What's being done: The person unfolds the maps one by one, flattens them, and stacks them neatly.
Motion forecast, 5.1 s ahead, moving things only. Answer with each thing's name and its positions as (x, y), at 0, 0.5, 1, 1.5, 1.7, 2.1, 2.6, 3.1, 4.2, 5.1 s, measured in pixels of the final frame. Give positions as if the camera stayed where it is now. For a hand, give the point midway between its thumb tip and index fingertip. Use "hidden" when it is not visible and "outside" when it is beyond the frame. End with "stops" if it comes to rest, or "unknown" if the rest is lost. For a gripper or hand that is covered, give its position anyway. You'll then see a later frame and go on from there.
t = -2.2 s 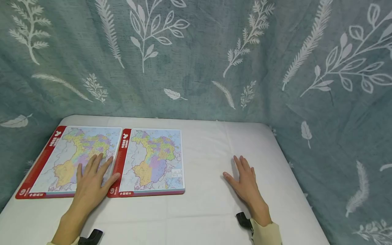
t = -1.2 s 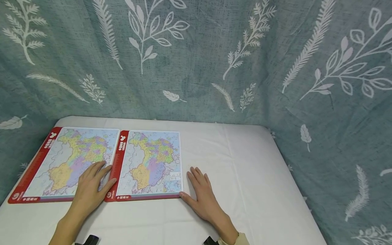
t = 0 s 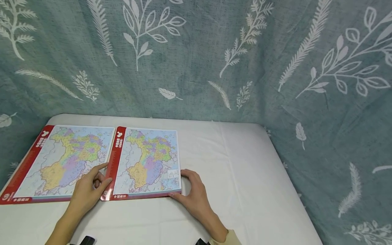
foldable laminated China map with red border: (143, 163) (144, 162) (147, 161) (152, 158) (154, 157) (158, 156) (165, 156) (171, 157) (179, 157) (185, 159)
right hand: (180, 181) (181, 188) (188, 183) (195, 182) (198, 182) (206, 182) (220, 181) (235, 179) (257, 179) (269, 178)

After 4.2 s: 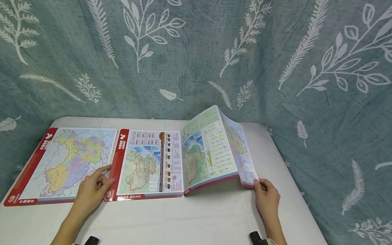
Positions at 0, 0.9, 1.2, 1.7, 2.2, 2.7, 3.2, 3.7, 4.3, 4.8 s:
foldable laminated China map with red border: (181, 157) (187, 158) (189, 159) (193, 160) stops
left hand: (122, 170) (122, 170) (121, 170) (121, 170) (120, 169) (120, 168) (118, 170) (114, 169) (112, 168) (104, 168)
right hand: (259, 178) (271, 177) (274, 177) (283, 177) (294, 178) (294, 178) (291, 177) (275, 173) (245, 169) (223, 168)

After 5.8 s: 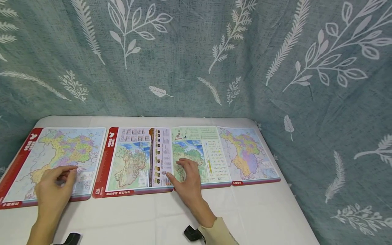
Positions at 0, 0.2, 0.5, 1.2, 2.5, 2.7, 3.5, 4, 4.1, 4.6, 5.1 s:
foldable laminated China map with red border: (52, 165) (52, 165) (52, 165) (52, 165) (53, 165) (53, 165) (66, 162) (74, 160) (75, 160) (85, 159) (92, 159)
left hand: (85, 167) (84, 167) (81, 168) (70, 170) unknown
right hand: (177, 167) (172, 168) (164, 170) (148, 175) (130, 183) stops

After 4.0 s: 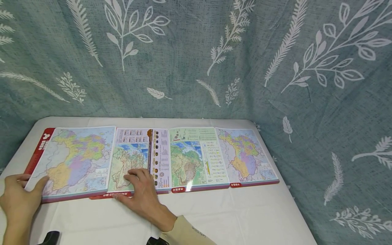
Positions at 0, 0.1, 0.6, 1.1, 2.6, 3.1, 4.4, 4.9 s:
foldable laminated China map with red border: (72, 162) (73, 162) (83, 161) (90, 161) (88, 161) (89, 159) (102, 153) (107, 151)
left hand: (44, 176) (45, 175) (56, 173) (64, 173) (52, 175) stops
right hand: (127, 184) (127, 184) (127, 184) (127, 185) (128, 185) (132, 184) (154, 177) (163, 174)

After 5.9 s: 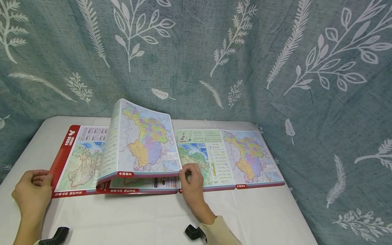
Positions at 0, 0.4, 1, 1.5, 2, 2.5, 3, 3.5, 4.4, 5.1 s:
foldable laminated China map with red border: (122, 148) (126, 147) (127, 147) (129, 148) (132, 148) (132, 149) (130, 151) (130, 153) (144, 154) (153, 153)
left hand: (55, 171) (53, 171) (50, 170) (48, 171) (46, 171) (38, 170) (27, 171) (23, 171) (45, 170) (60, 169)
right hand: (186, 170) (195, 168) (203, 165) (210, 164) (219, 162) (226, 161) (230, 161) (235, 159) (246, 162) (254, 165)

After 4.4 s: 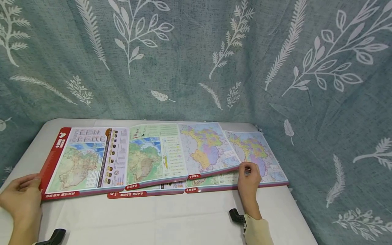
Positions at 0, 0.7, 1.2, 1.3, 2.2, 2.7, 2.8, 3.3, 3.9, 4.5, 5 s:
foldable laminated China map with red border: (143, 155) (152, 155) (157, 155) (158, 154) (171, 155) (176, 155) (178, 155) (188, 156) (195, 158) stops
left hand: (45, 172) (60, 172) (69, 170) (70, 170) (86, 170) (94, 171) (96, 171) (106, 170) (115, 171) (119, 171) (120, 171)
right hand: (245, 163) (254, 166) (258, 167) (259, 168) (268, 171) (273, 173) (275, 173) (282, 175) (290, 177) stops

